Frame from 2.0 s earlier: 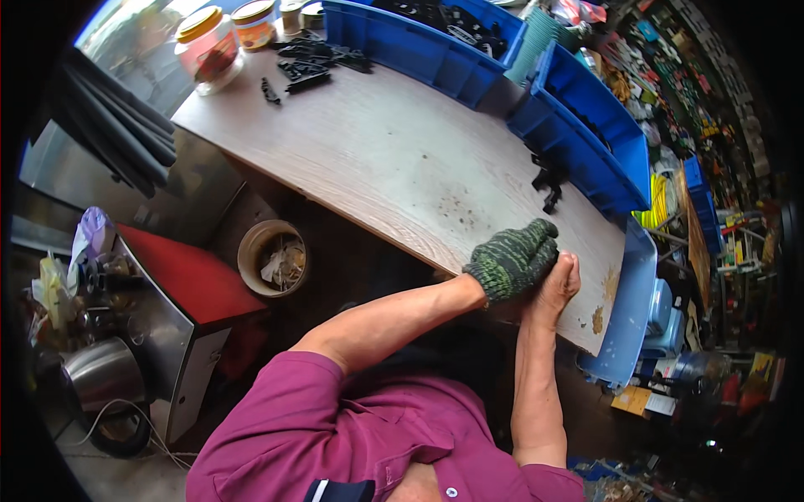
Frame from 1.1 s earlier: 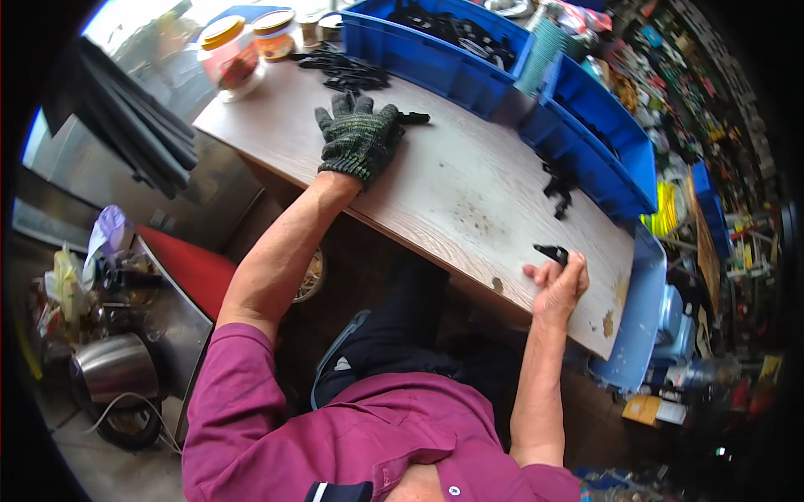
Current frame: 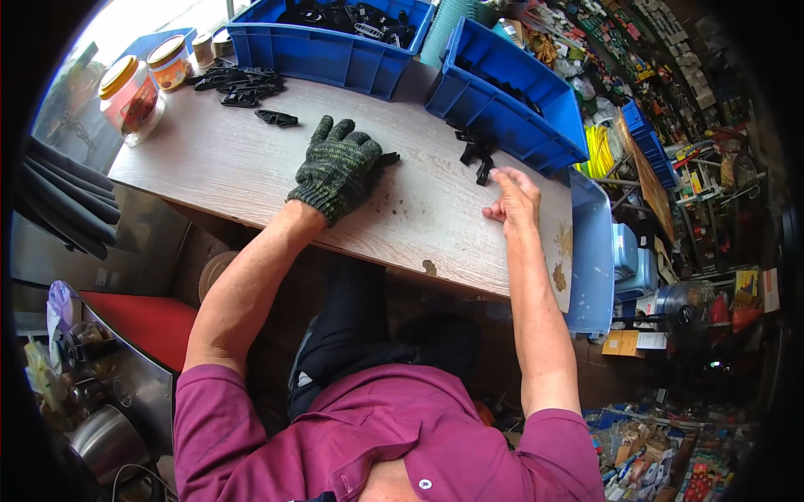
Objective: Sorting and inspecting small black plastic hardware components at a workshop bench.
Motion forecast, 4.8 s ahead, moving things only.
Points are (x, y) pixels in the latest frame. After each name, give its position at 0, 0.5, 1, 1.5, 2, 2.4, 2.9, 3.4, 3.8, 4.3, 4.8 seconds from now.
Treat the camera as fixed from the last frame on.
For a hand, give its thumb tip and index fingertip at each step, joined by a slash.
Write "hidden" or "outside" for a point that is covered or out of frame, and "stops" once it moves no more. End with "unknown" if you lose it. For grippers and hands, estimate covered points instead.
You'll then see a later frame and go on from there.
long black plastic latch: (388, 159) (388, 160) (376, 164) (376, 164) (390, 159) (440, 207) (463, 209) (483, 211) (558, 204) hidden hidden
long black plastic latch: (276, 119) (276, 119) (276, 119) (276, 119) (276, 119) (276, 119) (276, 119) (305, 121) (331, 124) (364, 153) (352, 161)
small black plastic clip: (484, 174) (488, 191) (447, 196) (450, 203) (453, 211) (468, 206) hidden hidden hidden hidden hidden
small black plastic clip: hidden (485, 162) (485, 162) (485, 162) (485, 162) (485, 162) (485, 162) (485, 162) (485, 162) (484, 165) (467, 184)
left hand: (385, 162)/(373, 154) (393, 165)/(387, 151) (458, 202)/(444, 188) (444, 190)/(435, 187) (395, 161)/(379, 141) (429, 209)/(425, 192) (453, 210)/(452, 189) (303, 129)/(305, 105) (324, 133)/(322, 122) (358, 160)/(353, 144) (427, 197)/(420, 170)
right hand: (497, 168)/(500, 170) (490, 172)/(491, 179) (466, 192)/(465, 197) (460, 192)/(455, 196) (465, 195)/(459, 212) (484, 197)/(471, 213) (476, 200)/(470, 216) (505, 200)/(495, 219) (564, 199)/(556, 209) (486, 157)/(495, 169) (473, 175)/(469, 185)

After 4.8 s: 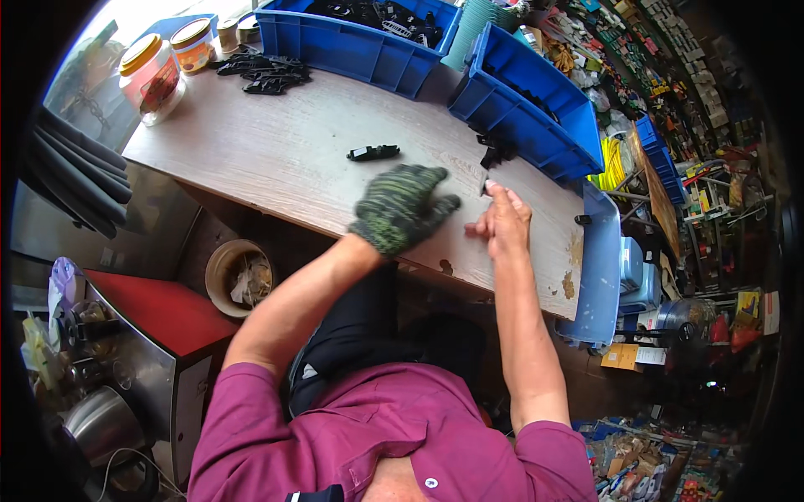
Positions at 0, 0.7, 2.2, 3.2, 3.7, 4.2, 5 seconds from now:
long black plastic latch: (373, 153) (373, 153) (464, 219) (460, 215) (461, 208) (512, 220) hidden
long black plastic latch: hidden hidden hidden hidden hidden (350, 154) (426, 186)
long black plastic latch: hidden hidden hidden hidden (357, 122) (391, 142) (391, 142)
long black plastic latch: hidden hidden hidden hidden (287, 97) (336, 112) (336, 112)
small black plastic clip: (486, 187) (469, 209) (482, 216) hidden hidden hidden hidden
left hand: (446, 198)/(441, 171) (403, 168)/(392, 145) (461, 205)/(459, 193) (299, 78)/(287, 62) (351, 129)/(347, 99) (332, 163)/(343, 142) (407, 191)/(409, 180)
right hand: (491, 179)/(486, 189) (476, 192)/(470, 212) (500, 206)/(490, 219) (499, 202)/(486, 219) (500, 201)/(485, 214) (534, 206)/(524, 229) (504, 154)/(507, 167)

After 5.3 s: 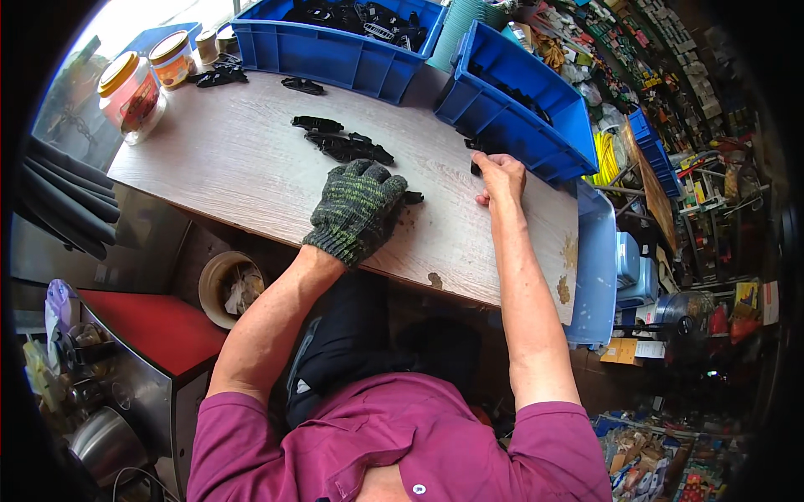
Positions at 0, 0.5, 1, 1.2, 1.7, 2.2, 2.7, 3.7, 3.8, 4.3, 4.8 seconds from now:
long black plastic latch: (412, 197) (412, 198) (411, 204) (411, 204) (411, 204) (446, 235) (449, 236) (556, 217) (570, 214) hidden hidden
long black plastic latch: (339, 149) (339, 149) (339, 149) (339, 149) (339, 149) (339, 149) (339, 149) (372, 162) (390, 165) (394, 164) (399, 164)
small black plastic clip: (476, 168) (465, 181) (451, 198) (452, 205) (453, 226) (464, 226) (458, 226) hidden hidden hidden hidden
small black plastic clip: hidden hidden (483, 173) (483, 173) (483, 173) (483, 173) (483, 173) (483, 173) (483, 173) (480, 166) (474, 199)
left hand: (397, 201)/(397, 191) (398, 198)/(397, 188) (403, 207)/(417, 175) (416, 226)/(428, 206) (402, 209)/(396, 189) (428, 231)/(427, 217) (436, 229)/(437, 216) (353, 170)/(356, 151) (370, 180)/(376, 160) (386, 161)/(393, 139) (404, 174)/(400, 150)
right hand: (475, 153)/(483, 163) (476, 162)/(485, 165) (458, 197)/(455, 203) (432, 216)/(429, 219) (458, 211)/(453, 233) (477, 215)/(468, 231) (472, 218)/(462, 233) (570, 213)/(557, 231) (557, 202)/(549, 217) (477, 167)/(489, 180) (477, 183)/(478, 196)

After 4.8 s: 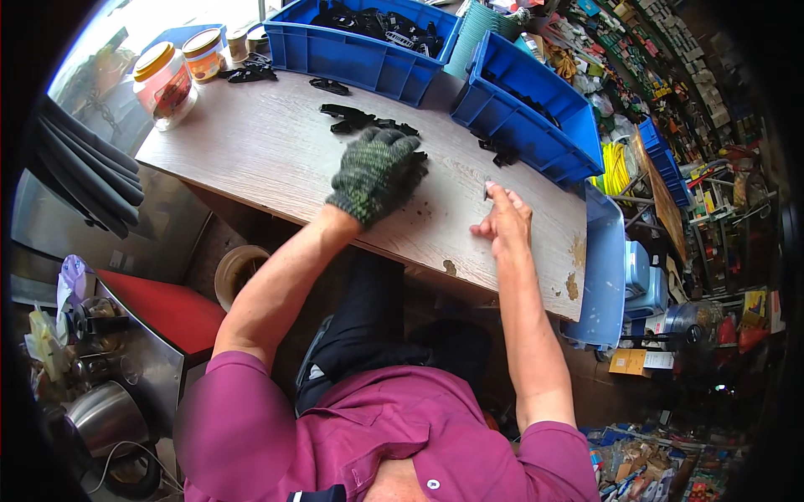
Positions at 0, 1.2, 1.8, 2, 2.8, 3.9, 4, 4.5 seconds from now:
long black plastic latch: (418, 158) (459, 209) (471, 209) (470, 209) (482, 225) stops
small black plastic clip: (487, 191) (488, 207) (485, 203) (484, 205) (489, 219) hidden hidden hidden
left hand: (423, 168)/(420, 146) (444, 213)/(444, 197) (454, 207)/(456, 197) (453, 204)/(457, 199) (466, 214)/(469, 201) (465, 207)/(467, 196) (476, 214)/(475, 202) (469, 220)/(469, 204)
right hand: (490, 181)/(491, 194) (498, 197)/(489, 216) (495, 197)/(485, 216) (494, 197)/(487, 220) (500, 213)/(491, 229) (491, 214)/(482, 229) (498, 215)/(490, 231) (498, 214)/(487, 229)

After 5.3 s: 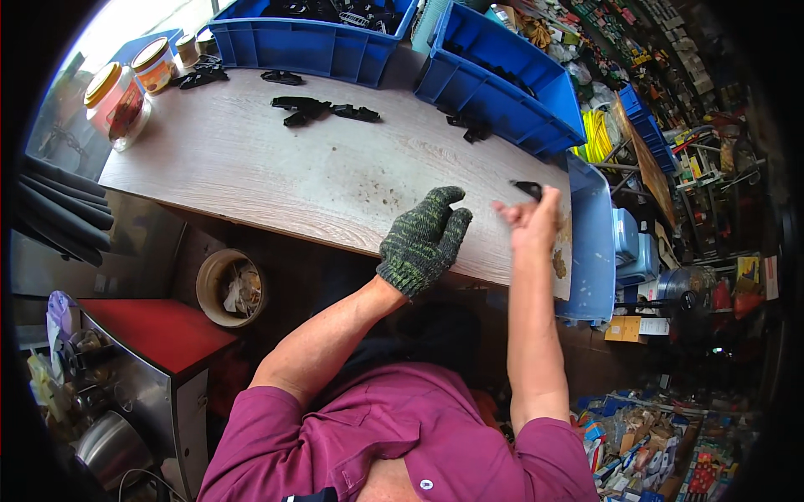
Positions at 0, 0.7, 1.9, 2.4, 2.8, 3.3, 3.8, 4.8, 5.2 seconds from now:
long black plastic latch: (356, 113) (356, 113) (356, 113) (368, 114) (394, 134) (468, 191) (477, 191) (506, 195) (563, 194)
small black plastic clip: (474, 134) (471, 131) (458, 178) (463, 179) (477, 179) (484, 185) hidden hidden hidden
left hand: (461, 215)/(457, 193) (470, 224)/(466, 202) (458, 166)/(454, 174) (362, 121)/(355, 105) (380, 138)/(378, 126) (448, 192)/(449, 179) (453, 183)/(452, 177) (438, 164)/(438, 148) (456, 184)/(458, 178)
right hand: (546, 186)/(536, 195) (476, 118)/(485, 132) (474, 170)/(472, 180) (480, 169)/(475, 185) (493, 172)/(481, 189) (495, 181)/(481, 187) (499, 182)/(486, 194) (528, 191)/(517, 206) (559, 195)/(545, 199)

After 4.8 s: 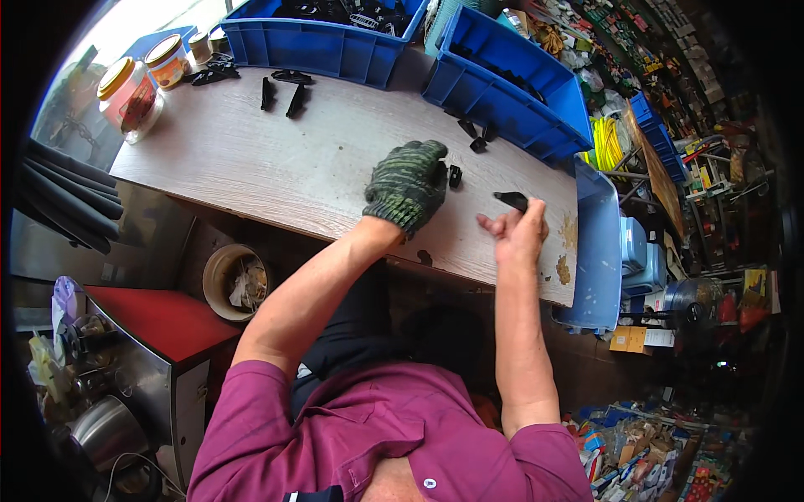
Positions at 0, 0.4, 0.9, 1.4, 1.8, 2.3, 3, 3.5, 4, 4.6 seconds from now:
long black plastic latch: (511, 200) (570, 199) hidden hidden hidden hidden hidden hidden hidden hidden
long black plastic latch: (297, 102) (297, 102) (297, 102) (297, 102) (297, 102) (322, 125) (365, 167) (466, 212) (484, 213) (558, 198)
small black plastic clip: (455, 177) hidden hidden hidden (479, 195) (489, 196) (479, 199) (481, 204) hidden hidden
left hand: (444, 167)/(444, 151) (461, 187)/(464, 181) (467, 195)/(462, 191) (477, 195)/(471, 182) (470, 187)/(466, 178) (306, 97)/(302, 86) (358, 170)/(355, 159) (451, 210)/(450, 198) (473, 209)/(475, 196) (412, 176)/(410, 149)
right hand: (533, 196)/(522, 211) (565, 201)/(552, 205) (480, 182)/(472, 194) (484, 183)/(479, 195) (487, 183)/(472, 202) (505, 189)/(489, 215) (498, 191)/(487, 220) (497, 198)/(485, 212) (500, 207)/(492, 221) (577, 201)/(561, 211)

